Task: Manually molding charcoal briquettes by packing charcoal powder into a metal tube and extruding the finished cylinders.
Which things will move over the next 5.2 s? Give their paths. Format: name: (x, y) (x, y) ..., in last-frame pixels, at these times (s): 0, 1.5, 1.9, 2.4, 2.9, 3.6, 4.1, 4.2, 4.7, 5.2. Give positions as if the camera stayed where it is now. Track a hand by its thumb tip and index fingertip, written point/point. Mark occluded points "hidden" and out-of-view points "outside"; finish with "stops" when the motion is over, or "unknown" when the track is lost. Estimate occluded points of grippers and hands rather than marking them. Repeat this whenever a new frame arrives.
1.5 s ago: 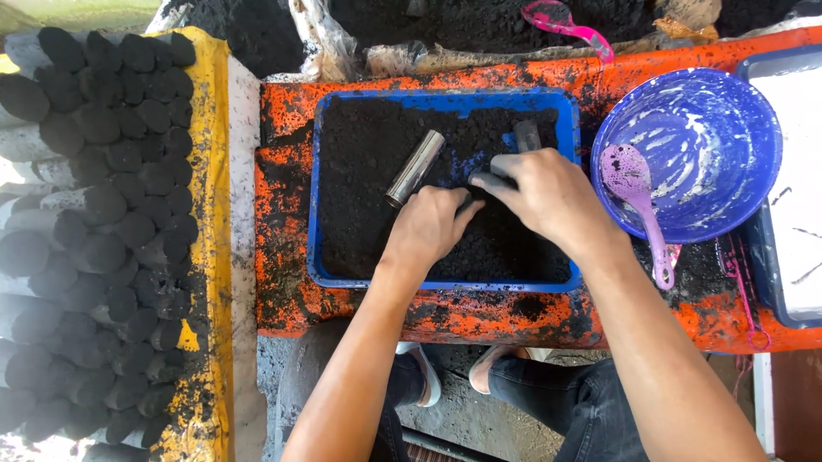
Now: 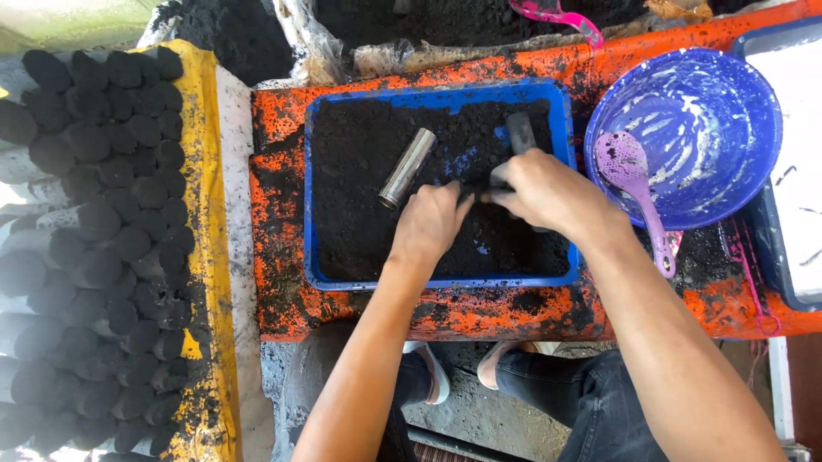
metal tube: (407, 168) (407, 168) (407, 168) (407, 168) (403, 138) (418, 130) (394, 144) (405, 148) stops
black charcoal powder mix: (478, 212) (450, 203) (458, 205) (469, 202) (470, 200) (462, 191) (460, 195) (464, 198) (466, 199) (458, 204)
left hand: (468, 205)/(454, 203) (428, 193)/(430, 172) (448, 192)/(435, 187) (453, 182)/(445, 185) (455, 180)/(435, 179) (440, 146)/(432, 124) (437, 162)/(439, 140) (446, 190)/(449, 150) (453, 202)/(445, 190) (444, 194)/(447, 172)
right hand: (498, 208)/(501, 202) (479, 205)/(471, 188) (471, 205)/(472, 197) (494, 187)/(495, 182) (497, 190)/(491, 185) (436, 267)/(423, 254) (480, 180)/(480, 175) (484, 186)/(474, 160) (485, 216)/(475, 169) (467, 207)/(470, 197)

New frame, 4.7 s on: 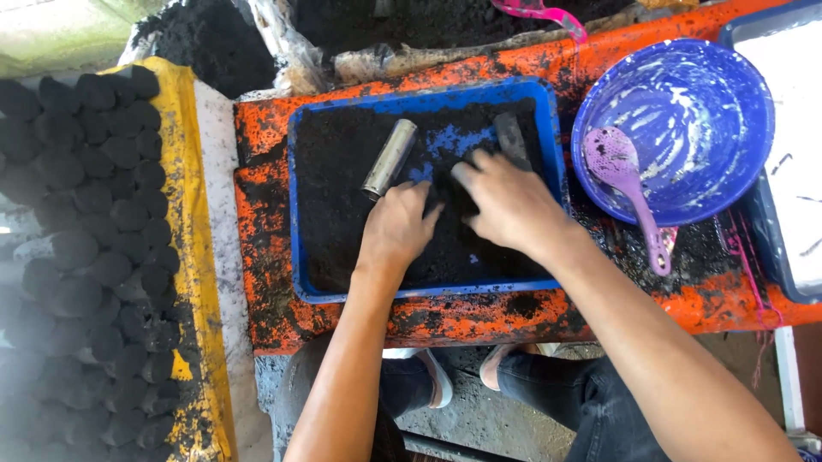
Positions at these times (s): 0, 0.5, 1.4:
left hand: (438, 209)/(429, 196) (427, 201)/(430, 179) (448, 210)/(449, 190)
right hand: (470, 222)/(458, 174) (452, 213)/(455, 202) (472, 193)/(469, 167)

